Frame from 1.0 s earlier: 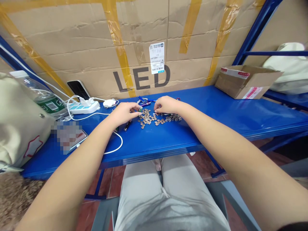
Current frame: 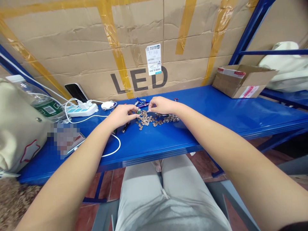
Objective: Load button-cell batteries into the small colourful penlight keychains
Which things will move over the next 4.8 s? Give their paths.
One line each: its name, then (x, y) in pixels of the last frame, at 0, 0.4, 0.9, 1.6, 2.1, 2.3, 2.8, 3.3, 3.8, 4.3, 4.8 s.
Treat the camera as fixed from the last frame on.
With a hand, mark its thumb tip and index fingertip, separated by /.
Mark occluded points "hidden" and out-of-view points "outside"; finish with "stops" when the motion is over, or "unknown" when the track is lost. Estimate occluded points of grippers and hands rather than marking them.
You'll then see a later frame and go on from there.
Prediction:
green penlight keychain: (138, 112) (139, 112) (139, 112) (139, 112) (139, 112) (139, 112) (139, 112) (140, 112) (137, 106) stops
left hand: (140, 115)/(139, 113) (140, 115)/(140, 113) (140, 115)/(139, 113) (140, 116)/(139, 114) (140, 116)/(139, 113) (139, 116)/(139, 113) (139, 116)/(139, 113) (141, 115)/(143, 112) (140, 107)/(143, 105) (138, 105)/(141, 102) (139, 107)/(141, 104)
right hand: (150, 111)/(149, 112) (142, 110)/(143, 112) (147, 108)/(145, 107) (149, 112)/(147, 111) (146, 106)/(143, 105) (157, 110)/(157, 111) (158, 117)/(160, 116) (146, 106)/(145, 106) (143, 101)/(142, 102) (143, 101)/(143, 102) (142, 102)/(147, 108)

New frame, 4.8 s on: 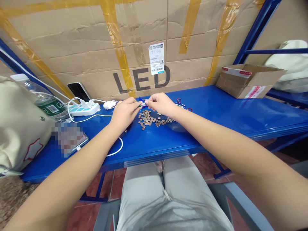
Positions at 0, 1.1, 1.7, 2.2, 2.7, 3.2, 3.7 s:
green penlight keychain: (141, 105) (147, 108) (142, 106) (142, 107) (144, 108) (138, 108) (138, 106)
left hand: (141, 106)/(143, 104) (149, 112)/(148, 109) (144, 109)/(142, 108) (145, 110)/(144, 109) (146, 110)/(147, 108) (145, 109)/(147, 107) (145, 106)/(147, 104)
right hand: (145, 101)/(150, 107) (145, 101)/(154, 104) (155, 108)/(157, 108) (164, 109)/(162, 111) (150, 105)/(149, 105) (147, 106)/(149, 109) (145, 98)/(151, 107)

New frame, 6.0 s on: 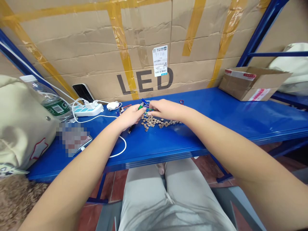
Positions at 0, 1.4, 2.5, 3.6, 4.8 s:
red penlight keychain: hidden hidden hidden (135, 100) (142, 108)
silver penlight end cap: hidden hidden (143, 105) (149, 110) hidden
right hand: (149, 114)/(150, 112) (148, 109)/(151, 108) (157, 103)/(156, 107) (154, 113)/(152, 114) (147, 108)/(144, 105)

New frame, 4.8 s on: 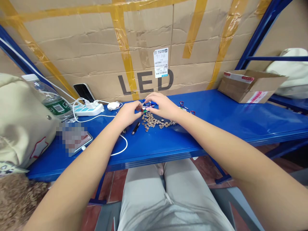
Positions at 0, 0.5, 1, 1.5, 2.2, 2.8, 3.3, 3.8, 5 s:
right hand: (148, 108)/(145, 106) (155, 113)/(150, 114) (156, 113)/(151, 113) (158, 111)/(154, 113) (158, 114)/(154, 112) (149, 109)/(145, 106) (151, 109)/(148, 107) (152, 114)/(151, 115) (150, 107)/(148, 108)

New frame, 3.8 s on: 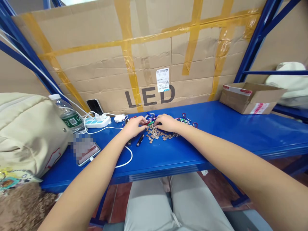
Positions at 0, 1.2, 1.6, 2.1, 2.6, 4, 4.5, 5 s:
right hand: (156, 126)/(155, 127) (154, 120)/(152, 120) (154, 120)/(151, 121) (154, 120)/(151, 121) (153, 120)/(149, 121) (152, 119)/(150, 118) (152, 119)/(150, 120) (153, 121)/(151, 123)

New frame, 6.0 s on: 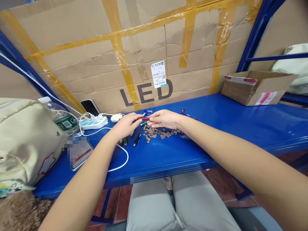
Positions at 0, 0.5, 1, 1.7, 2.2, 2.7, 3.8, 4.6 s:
silver penlight end cap: hidden hidden hidden hidden hidden (164, 121) (151, 115) (152, 118)
left hand: (142, 120)/(145, 116) (142, 116)/(144, 114) (143, 116)/(144, 116) (143, 123)/(145, 122) (144, 125)/(147, 124) (145, 124)/(144, 125) (145, 123)/(150, 120) (146, 121)/(149, 119)
right hand: (149, 119)/(147, 119) (149, 120)/(148, 121) (149, 122)/(148, 123) (146, 119)/(143, 121) (147, 120)/(145, 122) (166, 119)/(164, 120) (152, 118)/(148, 117) (153, 118)/(148, 113)

